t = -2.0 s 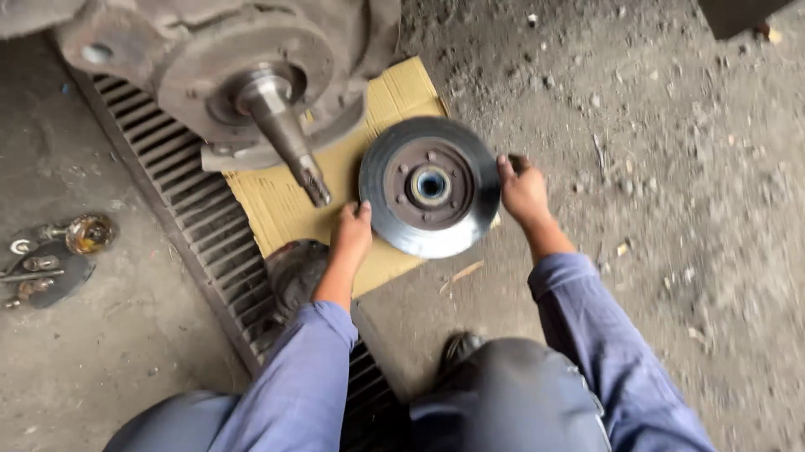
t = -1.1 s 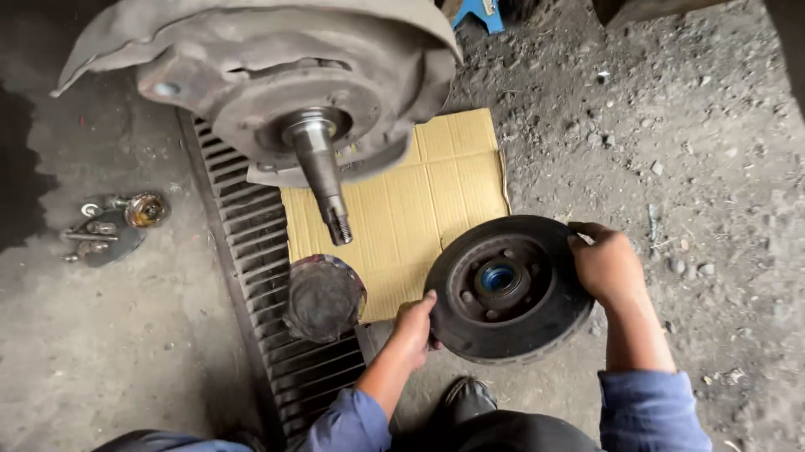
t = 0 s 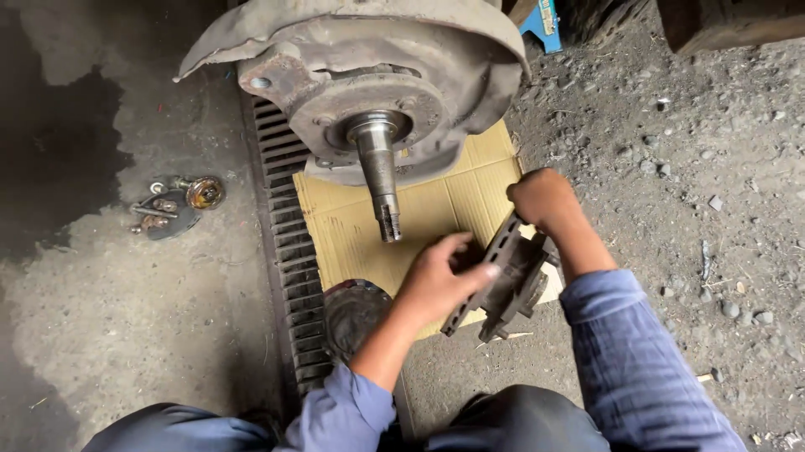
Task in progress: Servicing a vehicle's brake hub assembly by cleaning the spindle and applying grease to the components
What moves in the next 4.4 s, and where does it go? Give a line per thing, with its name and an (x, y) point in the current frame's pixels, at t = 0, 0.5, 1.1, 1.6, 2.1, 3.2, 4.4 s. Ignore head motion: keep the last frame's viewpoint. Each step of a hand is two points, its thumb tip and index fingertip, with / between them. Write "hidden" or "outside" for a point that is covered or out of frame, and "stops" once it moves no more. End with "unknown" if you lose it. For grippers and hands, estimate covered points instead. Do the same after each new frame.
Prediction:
brake rotor and hub assembly: (503, 274) (462, 245) (435, 239) (422, 238) (416, 244) (424, 240) (424, 240)
left hand: (487, 269)/(469, 241) (420, 228)/(413, 219) (380, 210)/(376, 209) (369, 209)/(356, 206) (364, 216)/(347, 218) outside/(424, 451) outside
right hand: (512, 192)/(521, 198) (549, 207)/(555, 196) (482, 336)/(478, 327) (493, 331)/(486, 321) (496, 382)/(490, 374) outside unknown

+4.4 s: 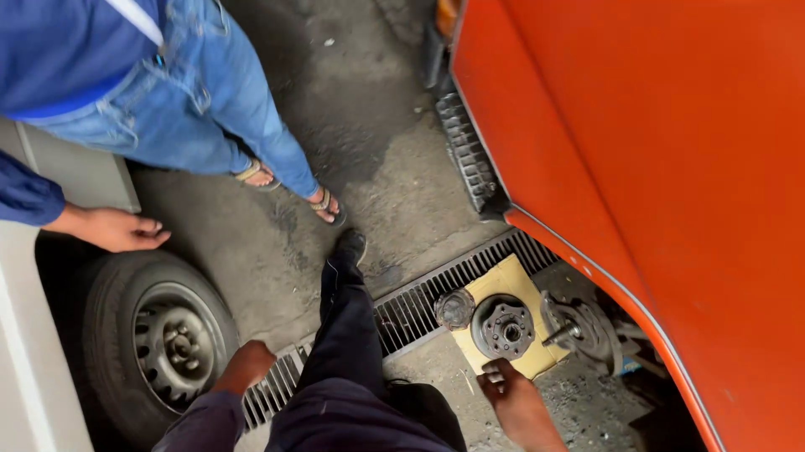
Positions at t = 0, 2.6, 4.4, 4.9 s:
left hand: (277, 356)/(266, 363) outside outside outside
right hand: (480, 382)/(484, 376) outside outside unknown

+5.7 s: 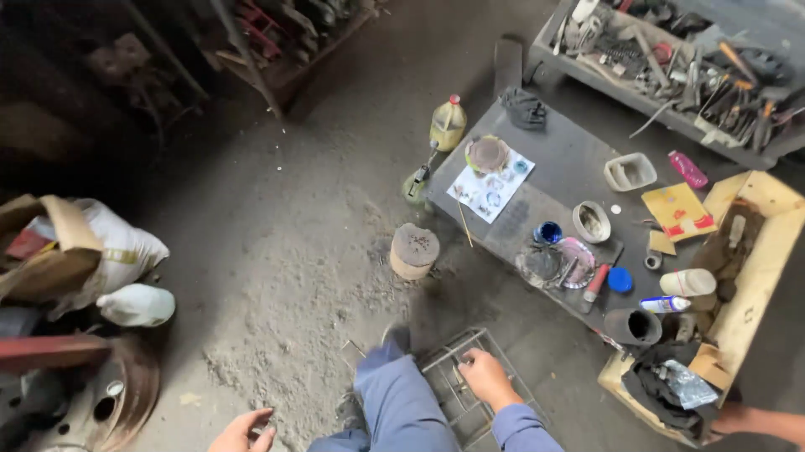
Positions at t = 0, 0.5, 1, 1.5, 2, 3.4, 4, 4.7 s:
thin wooden stick: (465, 225) (465, 225) (462, 210) (456, 179) (454, 204) (474, 168) (472, 185) (475, 174)
round brown and green cloth pad: (487, 154) (487, 154) (487, 154) (487, 154) (496, 145) (504, 103) stops
greasy metal washer: hidden hidden (485, 162) (485, 162) (485, 162) (488, 160) (494, 154) (502, 144)
left hand: (276, 418)/(272, 400) (379, 279)/(378, 274) (415, 232)/(415, 233) (462, 184)/(454, 190) (455, 209)/(453, 219) (476, 176)/(471, 181) (469, 187)/(469, 182) (471, 174)/(471, 176)
right hand: (464, 355)/(464, 346) (474, 258)/(479, 257) (463, 229)/(464, 228) (458, 213)/(454, 211) (491, 158)/(495, 154) (485, 175)/(491, 159) (492, 165)/(496, 153) (498, 158)/(509, 145)

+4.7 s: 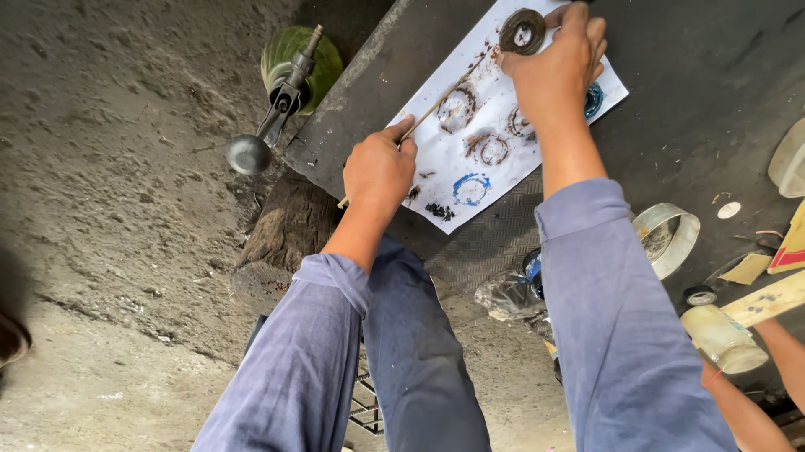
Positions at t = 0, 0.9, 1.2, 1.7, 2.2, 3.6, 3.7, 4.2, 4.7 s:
thin wooden stick: (421, 122) (422, 101) (425, 107) (415, 125) (417, 123) (416, 80) (416, 71) (320, 271) outside
greasy metal washer: (522, 33) (440, 123) (442, 123) (460, 86) (499, 68) (476, 117) (471, 123) (363, 315) outside
left hand: (407, 141)/(411, 122) (407, 136)/(409, 124) (408, 139)/(410, 123) (407, 150)/(413, 118) (403, 146)/(412, 120) (455, 120)/(449, 117) (451, 126)/(447, 125) (347, 318)/(344, 324) outside
right hand: (501, 62)/(547, 29) (429, 150)/(443, 126) (428, 143)/(453, 114) (448, 105)/(471, 77) (487, 84)/(518, 48) (471, 124)/(477, 113) (478, 115)/(488, 109) outside unknown

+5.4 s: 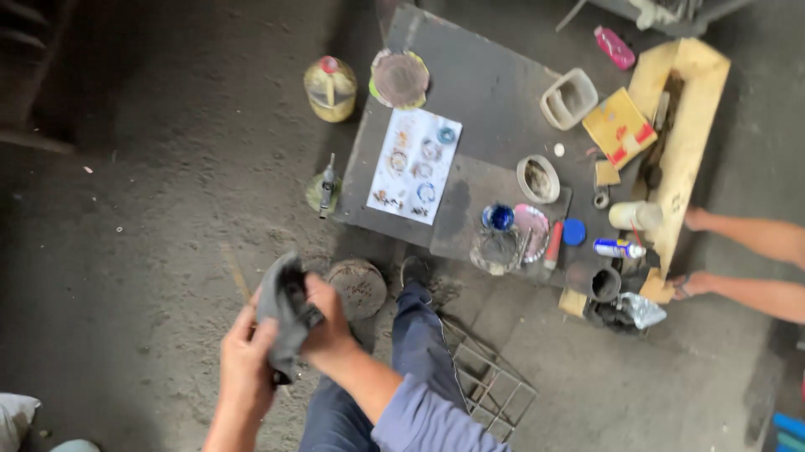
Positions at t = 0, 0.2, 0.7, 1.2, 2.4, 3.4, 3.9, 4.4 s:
thin wooden stick: (238, 276) (274, 268) (370, 242) (403, 244) (415, 244) (378, 356) hidden hidden
dark grey rag: (287, 314) (326, 301) (415, 259) (424, 247) (441, 260) (383, 304) (505, 451) outside
blue greased bearing: (445, 134) (445, 134) (445, 134) (452, 135) (441, 255) (378, 347) outside outside
small jar of blue grease: (498, 217) (498, 217) (498, 217) (498, 217) (498, 217) (517, 290) outside outside
left hand: (280, 318)/(275, 295) (305, 300)/(313, 297) (400, 267)/(394, 269) (422, 261)/(418, 259) (438, 265)/(437, 261) (371, 356)/(368, 337) unknown
right hand: (288, 290)/(288, 294) (313, 316)/(308, 319) (428, 230)/(430, 230) (459, 144)/(457, 142) (452, 254)/(440, 254) (502, 294)/(548, 282) outside outside

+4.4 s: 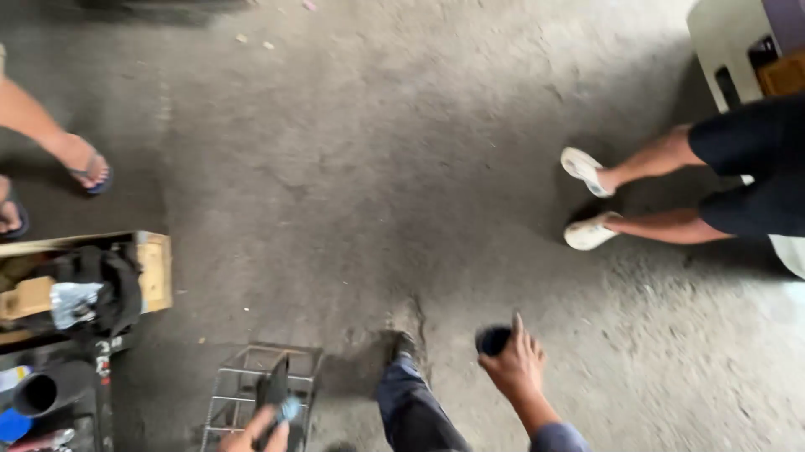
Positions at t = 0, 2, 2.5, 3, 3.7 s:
dark grey rag: (274, 399) hidden outside outside outside
blue greased bearing: (289, 408) hidden outside outside outside
small jar of blue grease: (494, 342) outside outside outside outside
right hand: (482, 358)/(518, 314) outside outside outside outside

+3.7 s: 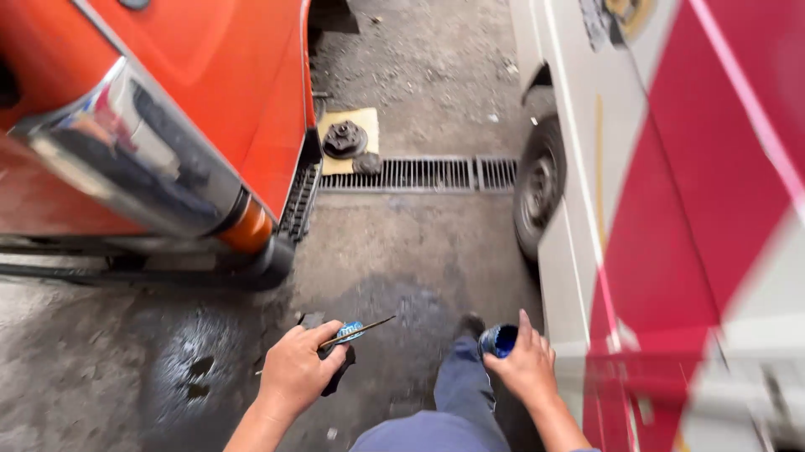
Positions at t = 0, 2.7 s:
thin wooden stick: (358, 331) outside
dark grey rag: (332, 362) outside
blue greased bearing: (350, 333) outside
small jar of blue grease: (499, 340) outside
left hand: (343, 348)/(344, 331) outside
right hand: (485, 354)/(525, 309) outside

